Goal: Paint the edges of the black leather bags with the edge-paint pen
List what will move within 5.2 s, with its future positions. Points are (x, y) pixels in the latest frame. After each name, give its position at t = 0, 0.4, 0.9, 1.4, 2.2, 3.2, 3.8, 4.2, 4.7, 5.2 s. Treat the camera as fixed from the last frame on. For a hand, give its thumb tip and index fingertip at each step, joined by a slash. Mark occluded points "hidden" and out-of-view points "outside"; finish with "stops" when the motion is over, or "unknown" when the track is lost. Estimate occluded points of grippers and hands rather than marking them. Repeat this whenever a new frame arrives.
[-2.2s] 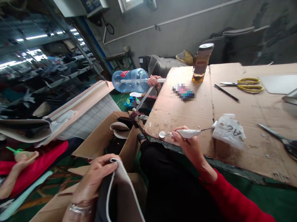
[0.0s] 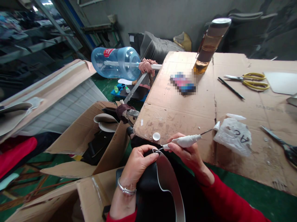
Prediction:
white edge-paint pen: (185, 141) (184, 142) (180, 139) (177, 140) (186, 137) (193, 155) (195, 149) (199, 148) (200, 149) (198, 149)
black leather bag with beige lining: (158, 190) (157, 189) (156, 186) (157, 188) (156, 188) (154, 193) (154, 205) outside outside outside
left hand: (160, 155)/(159, 152) (159, 155)/(160, 154) (157, 152)/(157, 153) (157, 153)/(157, 150) (156, 149)/(150, 145) (151, 149)/(140, 150) (151, 157)/(147, 149) (91, 186)/(76, 182) unknown
right hand: (168, 145)/(168, 147) (166, 145)/(167, 148) (164, 140)/(164, 139) (162, 142)/(162, 140) (169, 142)/(168, 143) (170, 157)/(165, 146) (176, 143)/(173, 135) (178, 142)/(175, 134) (180, 142)/(176, 134) (177, 144)/(174, 135)

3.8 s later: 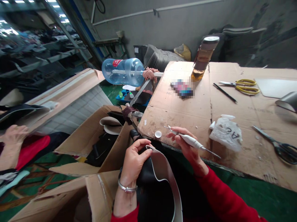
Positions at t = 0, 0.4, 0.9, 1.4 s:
black leather bag with beige lining: (156, 188) (129, 217) outside (61, 203)
left hand: (154, 150)/(150, 143) (106, 166)/(94, 164) unknown

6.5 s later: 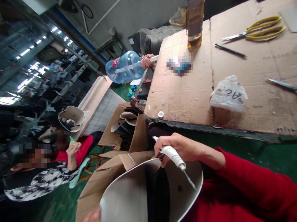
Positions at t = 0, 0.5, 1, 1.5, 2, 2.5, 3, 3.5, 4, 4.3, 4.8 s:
white edge-paint pen: (173, 156) (164, 149) (167, 145) (166, 139) (167, 135) (181, 116) (175, 108) (173, 113) (178, 104) (176, 105) (175, 107)
black leather bag with beige lining: (151, 192) (154, 185) (157, 179) (162, 171) (168, 162) (166, 152) (166, 143) stops
right hand: (159, 165)/(158, 158) (155, 157)/(154, 150) (153, 151)/(156, 145) (151, 141)/(156, 136) (155, 135)/(159, 131) (165, 114)/(163, 107) (162, 112)/(165, 113) (161, 115)/(163, 114) (166, 108)/(167, 111) (165, 110)/(166, 113) (163, 112)/(165, 115)

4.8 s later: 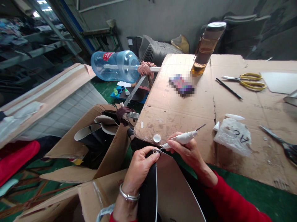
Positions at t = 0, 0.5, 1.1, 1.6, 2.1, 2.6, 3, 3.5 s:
white edge-paint pen: (184, 138) (184, 138) (179, 142) (181, 140) (185, 139) (183, 141) (182, 140) (193, 136)
black leather bag with beige lining: (166, 190) (169, 189) (168, 188) (166, 189) (166, 192) (166, 193) (170, 193) (169, 196)
left hand: (161, 153)/(163, 153) (162, 155)/(160, 159) (159, 151)/(158, 153) (158, 152)/(155, 153) stops
right hand: (168, 142)/(167, 146) (170, 141)/(169, 146) (162, 144)/(163, 141) (166, 140)/(166, 140) (170, 144)/(169, 147) (167, 147)/(167, 148) (167, 146)/(167, 149) (178, 135)/(175, 136)

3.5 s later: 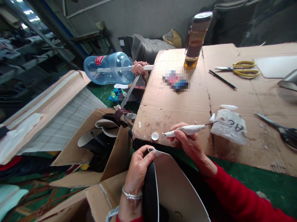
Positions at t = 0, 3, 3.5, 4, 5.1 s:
white edge-paint pen: (188, 130) outside (115, 205) (115, 197) (120, 184)
black leather bag with beige lining: (169, 190) outside outside outside outside
right hand: (173, 131)/(171, 133) outside (103, 217)/(108, 204) (97, 217)/(108, 196) (106, 197)/(113, 183)

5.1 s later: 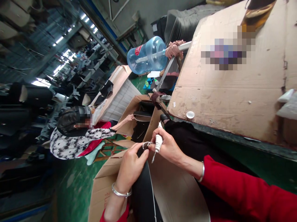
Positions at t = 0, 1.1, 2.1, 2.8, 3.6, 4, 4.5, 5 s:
white edge-paint pen: (159, 141) (162, 141) (221, 111) (213, 120) (225, 111) (222, 111) (222, 111) (214, 115)
black leather bag with beige lining: (162, 188) (166, 189) (172, 157) (184, 148) (188, 149) (188, 151) (188, 149) (183, 151)
left hand: (148, 149)/(149, 145) (153, 146)/(154, 144) (166, 131)/(166, 133) (182, 123)/(183, 124) (189, 124)/(190, 125) (190, 124)/(192, 127) (186, 120)/(187, 123) (180, 119)/(181, 115)
right hand: (150, 146)/(154, 139) (152, 144)/(158, 139) (199, 112)/(199, 112) (195, 117)/(196, 116) (202, 117)/(200, 116) (200, 116)/(200, 118) (201, 111)/(199, 112) (196, 115)/(196, 114)

